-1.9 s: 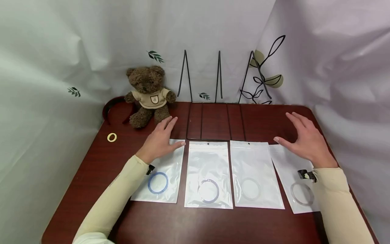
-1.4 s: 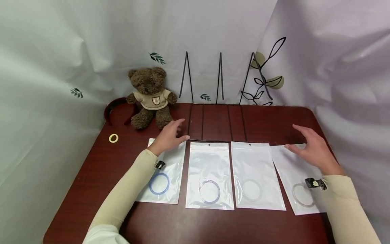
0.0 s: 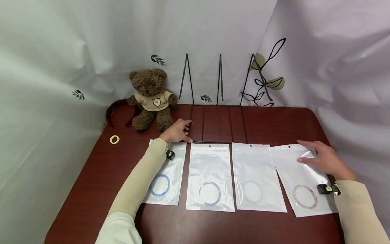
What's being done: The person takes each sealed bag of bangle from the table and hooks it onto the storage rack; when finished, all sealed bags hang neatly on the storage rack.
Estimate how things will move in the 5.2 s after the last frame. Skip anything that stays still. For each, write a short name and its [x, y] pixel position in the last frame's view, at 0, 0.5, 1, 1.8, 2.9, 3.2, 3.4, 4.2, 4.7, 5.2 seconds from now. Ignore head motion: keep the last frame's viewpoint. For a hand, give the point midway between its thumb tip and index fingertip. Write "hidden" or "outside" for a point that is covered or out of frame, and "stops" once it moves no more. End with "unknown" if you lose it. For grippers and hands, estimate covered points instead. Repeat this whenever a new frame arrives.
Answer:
sealed bag with brown bangle: [303, 180] [305, 171] [306, 158] [300, 137] [267, 122] [265, 120] [262, 115] [253, 92] [251, 84] [253, 85]
right hand: [299, 153] [310, 142] [319, 133] [318, 119] [286, 100] [281, 97] [278, 93] [266, 69] [262, 60] [271, 59]

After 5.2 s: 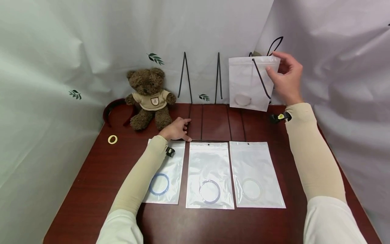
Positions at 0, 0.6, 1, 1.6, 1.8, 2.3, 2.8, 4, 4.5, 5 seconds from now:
sealed bag with white bangle: [256, 174] [256, 174] [256, 174] [256, 174] [257, 173] [256, 171] [259, 166] [259, 134] [264, 121] [260, 110]
right hand: [269, 58] [288, 82] [271, 114] [259, 150] [260, 152] [262, 150] [264, 144] [274, 115] [283, 99] [278, 90]

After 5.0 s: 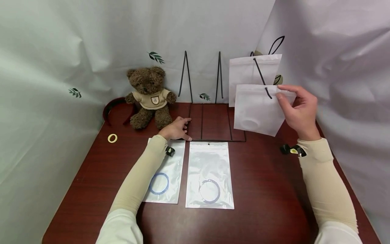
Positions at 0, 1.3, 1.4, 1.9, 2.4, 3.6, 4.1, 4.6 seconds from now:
sealed bag with white bangle: [261, 110] [252, 90] [252, 90] [250, 88] [255, 87] stops
sealed bag with purple bangle: [209, 175] [209, 175] [209, 175] [209, 175] [209, 175] [209, 175] [209, 176] [213, 168]
right hand: [279, 90] [267, 66] [267, 65] [281, 66] [273, 95] [217, 152] [218, 153] [224, 147]

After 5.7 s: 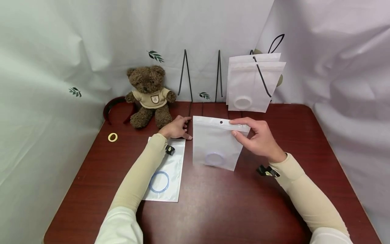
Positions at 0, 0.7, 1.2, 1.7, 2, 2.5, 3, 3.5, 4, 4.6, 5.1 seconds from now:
sealed bag with purple bangle: [218, 142] [220, 126] [220, 115] [218, 108] [218, 101] [218, 93] [218, 88] stops
right hand: [231, 129] [233, 111] [232, 99] [230, 90] [229, 83] [228, 74] [227, 68] [234, 78] [240, 104] [242, 127] [242, 133]

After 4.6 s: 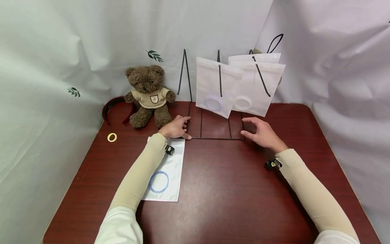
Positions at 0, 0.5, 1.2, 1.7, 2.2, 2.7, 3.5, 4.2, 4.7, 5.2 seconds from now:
sealed bag with blue bangle: [165, 171] [165, 171] [165, 171] [165, 171] [165, 171] [161, 170] [164, 161] [168, 148] [174, 136] [175, 122]
left hand: [188, 127] [188, 127] [189, 126] [171, 136] [151, 146] [150, 148] [154, 136] [150, 123] [155, 116] [156, 102]

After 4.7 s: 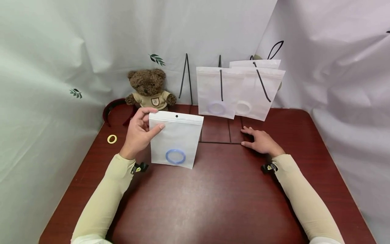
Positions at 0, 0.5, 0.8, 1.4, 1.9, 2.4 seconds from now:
sealed bag with blue bangle: [175, 139] [177, 125] [179, 120] [184, 106] [186, 96] [185, 94]
left hand: [156, 118] [157, 105] [158, 99] [162, 86] [165, 75] [165, 74]

